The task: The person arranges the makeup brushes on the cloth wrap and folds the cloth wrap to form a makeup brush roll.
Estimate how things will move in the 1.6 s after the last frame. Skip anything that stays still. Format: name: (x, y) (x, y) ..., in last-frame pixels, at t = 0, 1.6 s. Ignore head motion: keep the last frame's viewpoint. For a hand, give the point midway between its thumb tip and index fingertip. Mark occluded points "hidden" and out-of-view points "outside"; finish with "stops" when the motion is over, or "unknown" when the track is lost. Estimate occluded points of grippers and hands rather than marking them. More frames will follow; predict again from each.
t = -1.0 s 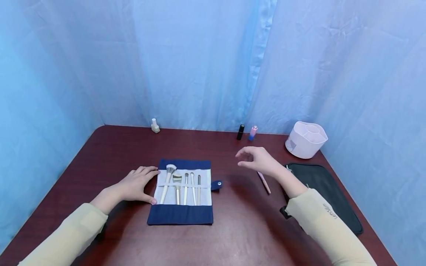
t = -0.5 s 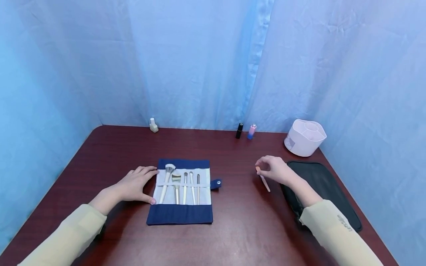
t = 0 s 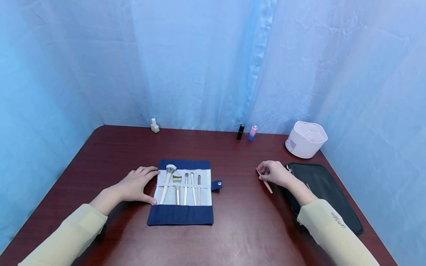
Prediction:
pink makeup brush with orange bristles: (264, 181) (239, 157)
right hand: (261, 174) (234, 151)

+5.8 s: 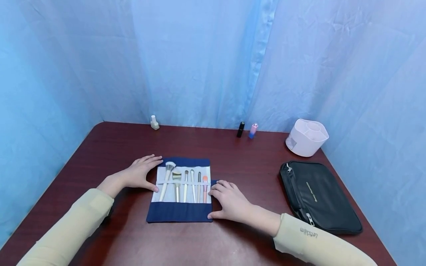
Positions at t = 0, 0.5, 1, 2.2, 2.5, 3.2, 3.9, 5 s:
pink makeup brush with orange bristles: (205, 191) (212, 186) (217, 178) (216, 169) (217, 169) (215, 168) (211, 166) (209, 165)
navy cloth brush wrap: (182, 189) (190, 189) (196, 186) (201, 184) (201, 184) (201, 184) (202, 185) (204, 185)
left hand: (166, 174) (165, 177) (167, 182) (171, 183) (176, 171) (180, 177) (180, 186) (182, 191)
right hand: (212, 204) (221, 199) (232, 189) (235, 173) (231, 181) (227, 191) (230, 186) (232, 181)

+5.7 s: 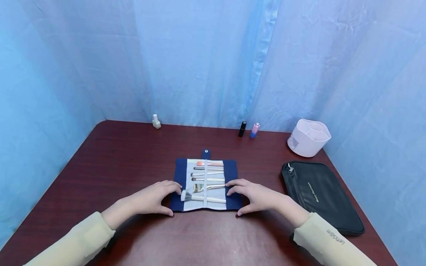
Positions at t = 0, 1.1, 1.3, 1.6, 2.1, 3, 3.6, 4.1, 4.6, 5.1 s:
navy cloth brush wrap: (206, 184) (206, 177) (206, 178) (207, 177) (206, 177) (206, 170) (206, 166) (206, 166) (208, 171) (211, 174)
left hand: (182, 203) (180, 179) (181, 181) (192, 185) (190, 189) (185, 166) (186, 158) (187, 158) (190, 162) (201, 173)
right hand: (235, 204) (234, 178) (234, 180) (233, 180) (233, 183) (233, 167) (231, 161) (230, 160) (231, 163) (232, 165)

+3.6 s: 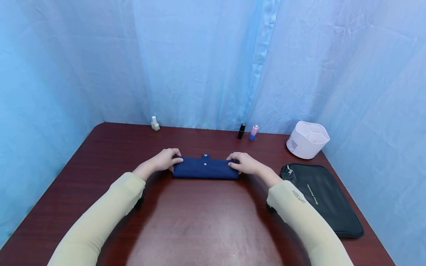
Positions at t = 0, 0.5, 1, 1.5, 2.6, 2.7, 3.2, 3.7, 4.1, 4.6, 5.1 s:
navy cloth brush wrap: (206, 168) (205, 168) (207, 173) stops
left hand: (186, 160) (186, 161) (189, 164) (200, 175) (200, 175) (200, 175) (198, 171) stops
right hand: (231, 163) (229, 162) (230, 165) (231, 167) (213, 165) (213, 166) (211, 169) (210, 167) (211, 170) (211, 170) (210, 167)

